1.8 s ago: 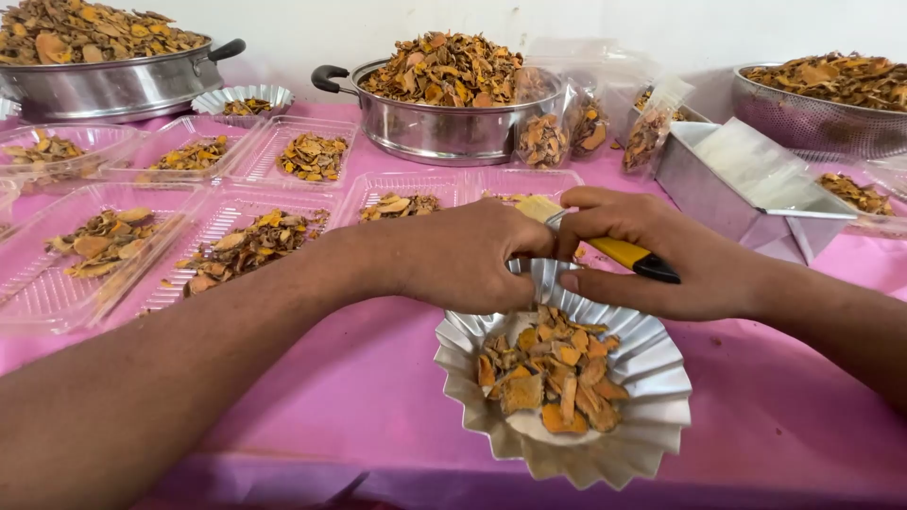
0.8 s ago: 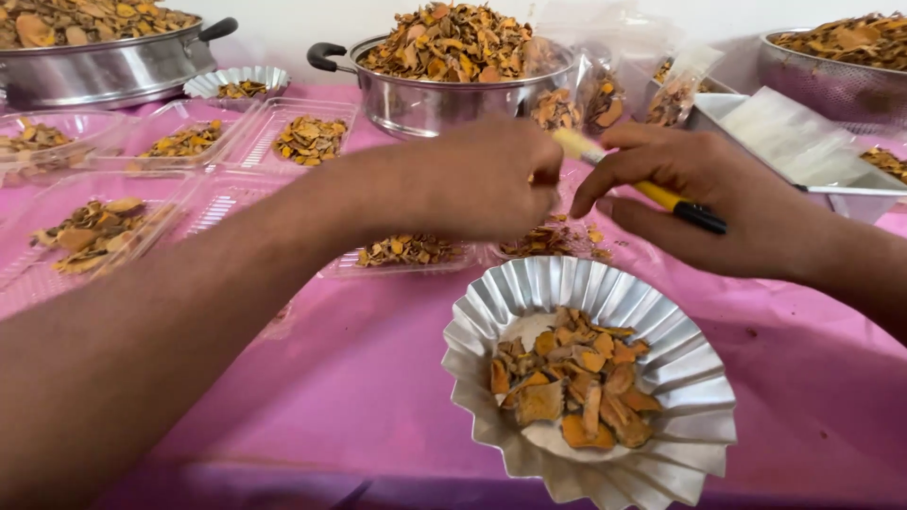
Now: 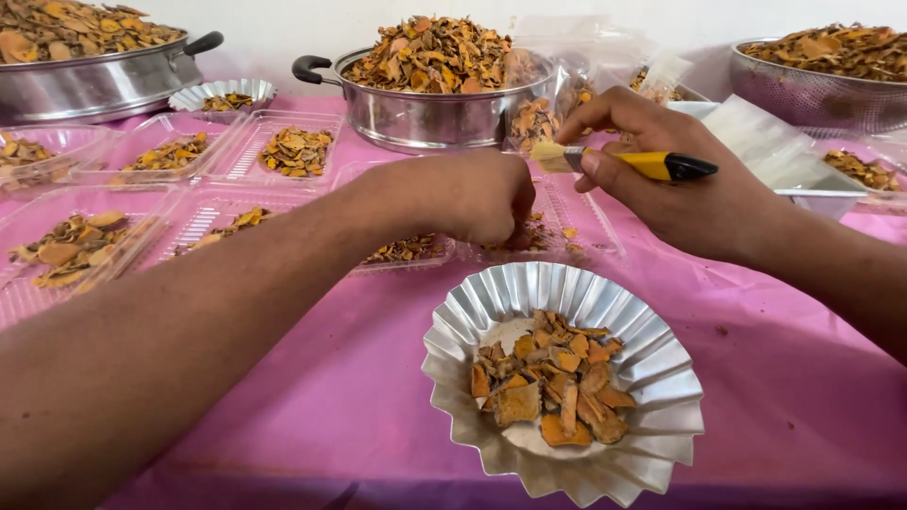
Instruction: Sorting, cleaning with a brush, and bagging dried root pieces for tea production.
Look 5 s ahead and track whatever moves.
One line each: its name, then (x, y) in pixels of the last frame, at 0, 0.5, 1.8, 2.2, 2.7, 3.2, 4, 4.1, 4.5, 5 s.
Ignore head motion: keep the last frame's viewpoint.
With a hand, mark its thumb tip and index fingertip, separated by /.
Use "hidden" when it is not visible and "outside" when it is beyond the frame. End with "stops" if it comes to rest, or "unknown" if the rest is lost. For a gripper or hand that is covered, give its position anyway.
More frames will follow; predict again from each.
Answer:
yellow-handled paintbrush with black tip: (624, 162) (684, 113) (629, 142) (622, 134) (633, 139) (674, 147) (625, 157) (617, 158) (563, 138) (532, 142)
pinch of dried root bits: hidden (505, 151) hidden hidden (537, 148) hidden hidden hidden hidden hidden
left hand: (498, 233)/(498, 242) (511, 159)/(515, 161) (551, 151)/(549, 164) (545, 139)/(539, 161) (530, 156)/(512, 152) (519, 154)/(505, 152) (545, 208)/(511, 235) (509, 179)/(486, 194) (474, 220)/(462, 158) (502, 209)/(475, 179)
right hand: (592, 155)/(567, 144) (635, 86)/(618, 90) (557, 160)/(561, 156) (565, 154)/(570, 153) (592, 143)/(560, 117) (604, 162)/(590, 138) (588, 163)/(564, 170) (586, 164)/(568, 123) (543, 155)/(541, 149) (512, 175)/(500, 169)

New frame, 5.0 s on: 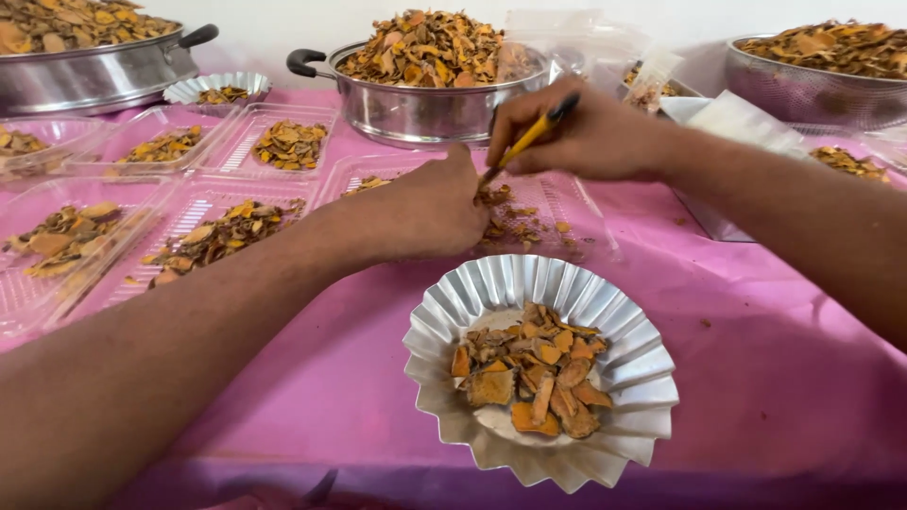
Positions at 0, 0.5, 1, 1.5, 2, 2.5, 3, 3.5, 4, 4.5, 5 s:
yellow-handled paintbrush with black tip: (524, 140) (523, 113) (519, 128) (547, 129) (523, 118) (508, 119) (535, 104) (567, 152) (582, 180) (573, 180) (641, 108)
left hand: (495, 207)/(468, 177) (475, 212)/(461, 180) (466, 213)/(454, 171) (464, 209)/(453, 184) (468, 206)/(452, 181) (470, 205)/(458, 173) (472, 207)/(460, 175) (501, 189)/(483, 191) (467, 230)/(462, 234) (477, 244)/(472, 229) (499, 163)/(505, 185)
right hand: (504, 173)/(492, 167) (511, 140)/(497, 138) (503, 144)/(495, 151) (531, 148)/(540, 156) (505, 130)/(500, 135) (495, 137)/(478, 135) (514, 96)/(505, 113) (544, 152)/(522, 163) (557, 182)/(538, 188) (554, 178)/(534, 189) (636, 84)/(596, 90)

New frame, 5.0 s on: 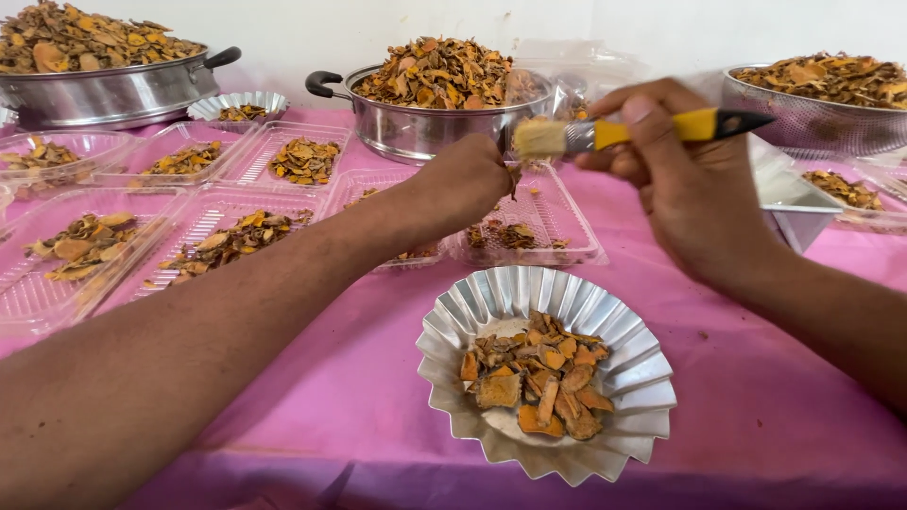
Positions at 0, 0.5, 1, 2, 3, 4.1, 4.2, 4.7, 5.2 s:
yellow-handled paintbrush with black tip: (638, 130) (651, 127) (647, 122) (666, 103) (659, 127) (598, 182) (597, 185) (609, 168) (604, 179)
fluted metal bowl of dried root pieces: (546, 373) (546, 373) (546, 373) (546, 373) (546, 373) (540, 406) (535, 378) (533, 332) (533, 332)
left hand: (506, 179)/(512, 200) (500, 183)/(503, 208) (503, 170)/(478, 171) (494, 187)/(489, 212) (551, 289)/(572, 292) (542, 310)/(531, 270) (533, 287)/(527, 263) (537, 185)/(528, 192) (514, 229)/(525, 225)
right hand: (633, 109)/(597, 113) (641, 97)/(608, 127) (651, 96)/(619, 108) (654, 66)/(620, 93) (645, 98)/(617, 124) (569, 181)/(553, 192) (569, 183)/(554, 194) (582, 153)/(566, 162) (578, 166)/(565, 177)

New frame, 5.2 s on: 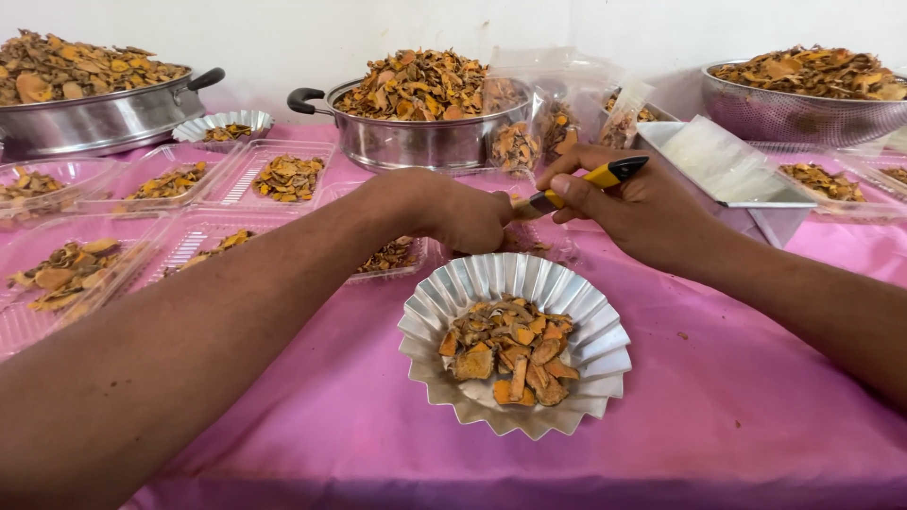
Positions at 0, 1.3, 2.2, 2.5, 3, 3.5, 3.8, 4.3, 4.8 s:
yellow-handled paintbrush with black tip: (577, 187) (606, 118) (582, 162) (600, 140) (635, 168) (635, 162) (661, 127) (665, 153) (689, 97)
pinch of orange dried root pieces: hidden (475, 161) (470, 173) (481, 172) (503, 187) (494, 176) (508, 178) (502, 167) (523, 185)
left hand: (493, 240)/(506, 234) (461, 163)/(470, 170) (461, 166)/(483, 177) (474, 169)/(484, 182) (499, 182)/(501, 207) (493, 182)/(487, 207) (500, 180)/(499, 203) (491, 170)/(497, 191) (511, 179)/(511, 191)
right hand: (550, 176)/(539, 187) (577, 114)/(590, 138) (560, 153)/(553, 171) (584, 129)/(589, 139) (601, 162)/(604, 179) (610, 151)/(614, 173) (641, 112)/(645, 130) (638, 135)/(636, 162) (670, 78)/(664, 100)

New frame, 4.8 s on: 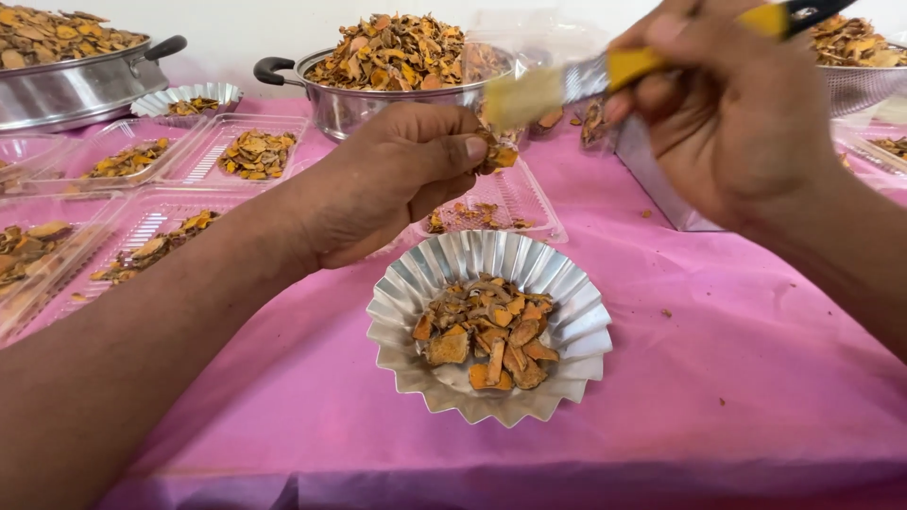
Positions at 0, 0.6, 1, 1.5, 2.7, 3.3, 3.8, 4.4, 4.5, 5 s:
yellow-handled paintbrush with black tip: (677, 52) (614, 107) (561, 155) (521, 100) (515, 107) (490, 120) (498, 110) (494, 124) (496, 120) (505, 101)
left hand: (484, 146)/(484, 159) (489, 176)/(491, 204) (445, 206)/(440, 207) (434, 205)/(434, 209) (435, 212)/(451, 188) (443, 212)/(444, 200) (456, 208)/(441, 172) (456, 206)/(438, 177) (456, 204)/(437, 190) (455, 209)/(437, 179)
right hand: (656, 30)/(649, 55) (585, 106)/(585, 117) (535, 168)/(547, 189) (477, 95)/(504, 122) (492, 111)/(501, 129) (480, 132)/(462, 136) (497, 101)/(484, 110) (493, 128)/(471, 132) (505, 118)/(483, 123) (510, 106)/(488, 103)

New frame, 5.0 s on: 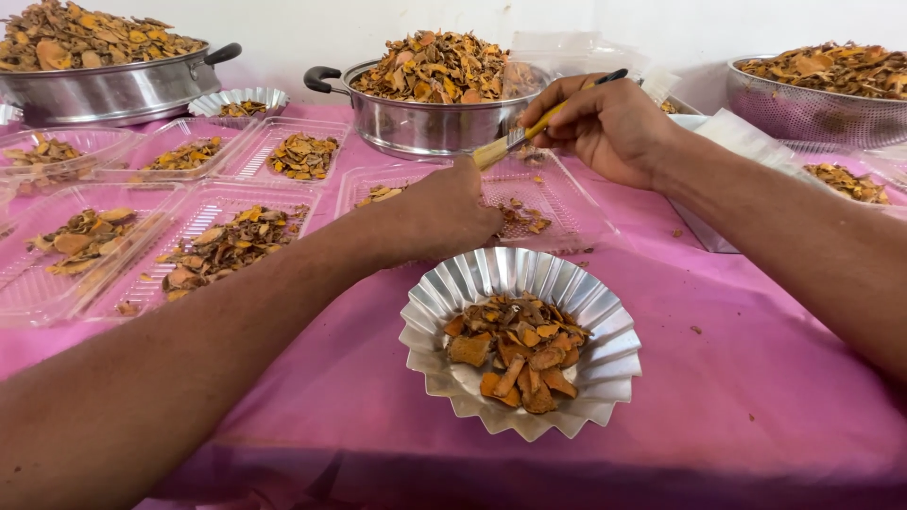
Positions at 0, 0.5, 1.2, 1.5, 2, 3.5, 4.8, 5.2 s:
yellow-handled paintbrush with black tip: (547, 118) (535, 136) (573, 112) (564, 130) (551, 130) (536, 136) (598, 134) (582, 148)
left hand: (495, 218)/(477, 189) (497, 216)/(476, 188) (495, 215)/(483, 208) (502, 216)/(486, 212) (532, 229)/(487, 186) (516, 225)/(474, 203) (486, 218)/(466, 212) (476, 222)/(474, 211)
right hand: (551, 123)/(530, 119) (532, 139)/(512, 137) (552, 121)/(565, 137) (550, 137)/(558, 153) (527, 127)/(535, 146) (536, 126)/(523, 131) (595, 137)/(564, 140) (569, 155)/(543, 156)

